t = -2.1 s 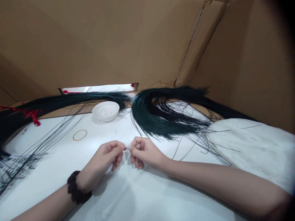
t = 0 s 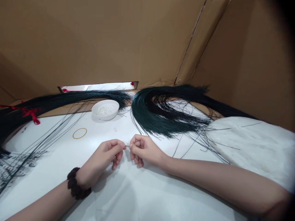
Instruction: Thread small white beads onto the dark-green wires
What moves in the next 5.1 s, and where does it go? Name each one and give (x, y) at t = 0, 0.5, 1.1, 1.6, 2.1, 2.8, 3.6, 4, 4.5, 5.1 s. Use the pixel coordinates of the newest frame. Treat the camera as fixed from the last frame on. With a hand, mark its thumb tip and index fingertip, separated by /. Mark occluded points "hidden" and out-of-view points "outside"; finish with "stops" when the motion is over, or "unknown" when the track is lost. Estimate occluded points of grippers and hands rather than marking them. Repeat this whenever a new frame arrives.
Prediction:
dark-green wires threaded with white beads: (128, 146) (128, 146) (128, 146) (128, 147) (126, 152) (126, 146) (125, 146) (126, 145) (132, 145) (135, 146)
left hand: (125, 145)/(124, 152) (126, 146)/(125, 152) (125, 145)/(125, 153) (126, 147)/(127, 153) (123, 153)/(121, 159) (117, 141)/(117, 144) (113, 128)/(113, 132) (112, 128)/(111, 133) (113, 129)/(112, 132) (132, 145)/(134, 146)
right hand: (130, 149)/(131, 149) (130, 149)/(131, 148) (130, 149)/(131, 149) (128, 148)/(131, 151) (129, 153)/(130, 152) (128, 149)/(128, 149) (128, 149)/(129, 148) (128, 150)/(129, 148) (133, 149)/(135, 148) (137, 149)/(137, 149)

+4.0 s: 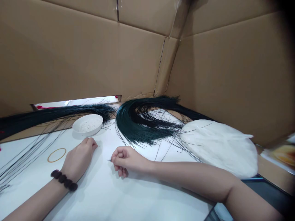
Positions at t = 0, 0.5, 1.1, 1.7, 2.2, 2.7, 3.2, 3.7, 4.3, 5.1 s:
dark-green wires threaded with white beads: (110, 160) (115, 158) (119, 158) stops
left hand: (96, 144)/(95, 149) (96, 145)/(95, 148) (116, 158)/(118, 159) (117, 159)/(120, 158) (117, 159)/(120, 158) (117, 160)/(120, 160) (117, 160)/(120, 160) (118, 159)/(121, 160) (117, 160)/(121, 161) (117, 160)/(118, 161)
right hand: (112, 164)/(113, 162) (117, 162)/(119, 161) (122, 161)/(121, 161) (122, 164)/(121, 163) (122, 164)/(121, 164) (122, 164)/(121, 163) (122, 164)/(121, 164) (121, 163)/(121, 163) (120, 164)/(120, 164) (118, 162)/(120, 163)

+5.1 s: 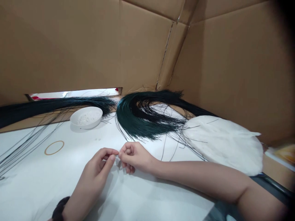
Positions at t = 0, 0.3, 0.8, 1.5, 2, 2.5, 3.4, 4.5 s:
dark-green wires threaded with white beads: (118, 155) (117, 157) (115, 160) (116, 159) (116, 158) (115, 157) (114, 159) (114, 162)
left hand: (118, 155)/(118, 156) (117, 155)/(117, 158) (116, 158)/(115, 155) (113, 157)/(112, 154) (113, 157)/(111, 156) (114, 155)/(111, 156) (112, 156)/(114, 155) (93, 141)/(95, 138)
right hand: (118, 157)/(121, 158) (117, 156)/(120, 159) (116, 161)/(117, 160) (121, 163)/(118, 162) (116, 157)/(121, 161) (115, 157)/(120, 160) (114, 161)/(121, 161) (116, 162)/(116, 168)

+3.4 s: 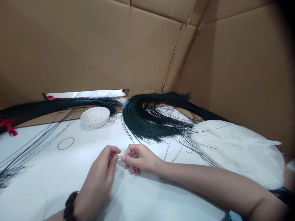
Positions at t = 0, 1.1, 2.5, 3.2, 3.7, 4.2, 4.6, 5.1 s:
dark-green wires threaded with white beads: (120, 158) (120, 160) (124, 155) stops
left hand: (118, 155)/(120, 154) (101, 139)/(102, 136) (122, 153)/(124, 154) (123, 153)/(126, 155) (124, 154)/(127, 154) (124, 153)/(125, 154) stops
right hand: (120, 160)/(127, 160) (122, 161)/(122, 166) (124, 155)/(126, 159) (125, 157)/(127, 160) (125, 157)/(127, 160) (126, 157)/(127, 160) stops

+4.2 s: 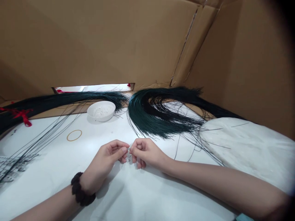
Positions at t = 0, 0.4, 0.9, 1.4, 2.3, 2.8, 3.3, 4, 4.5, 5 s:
left hand: (129, 147)/(130, 149) (130, 148)/(131, 149) (129, 148)/(130, 148) (129, 148)/(129, 147) (131, 148)/(131, 151) (130, 148)/(131, 149) (130, 147)/(131, 152) (128, 151)/(131, 150) (125, 151)/(127, 151) (111, 137)/(113, 135)

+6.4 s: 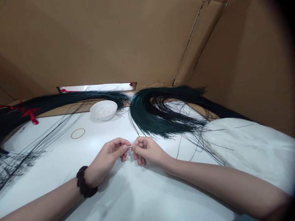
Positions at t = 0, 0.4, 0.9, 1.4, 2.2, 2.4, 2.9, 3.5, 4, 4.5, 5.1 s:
left hand: (130, 146)/(131, 147) (131, 146)/(132, 148) (130, 146)/(132, 147) (130, 147)/(131, 149) (129, 149)/(131, 151) (128, 149)/(131, 151) (127, 149)/(128, 150) (116, 146)/(119, 148) (118, 144)/(121, 147) (120, 145)/(123, 148) (122, 147)/(125, 148)
right hand: (134, 151)/(134, 151) (135, 150)/(134, 150) (134, 150)/(134, 151) (134, 151)/(134, 151) (129, 149)/(132, 151) (129, 150)/(132, 150) (128, 153)/(131, 153) (142, 148)/(140, 149) (145, 151)/(152, 153) (148, 147)/(150, 149) (152, 148)/(149, 150)

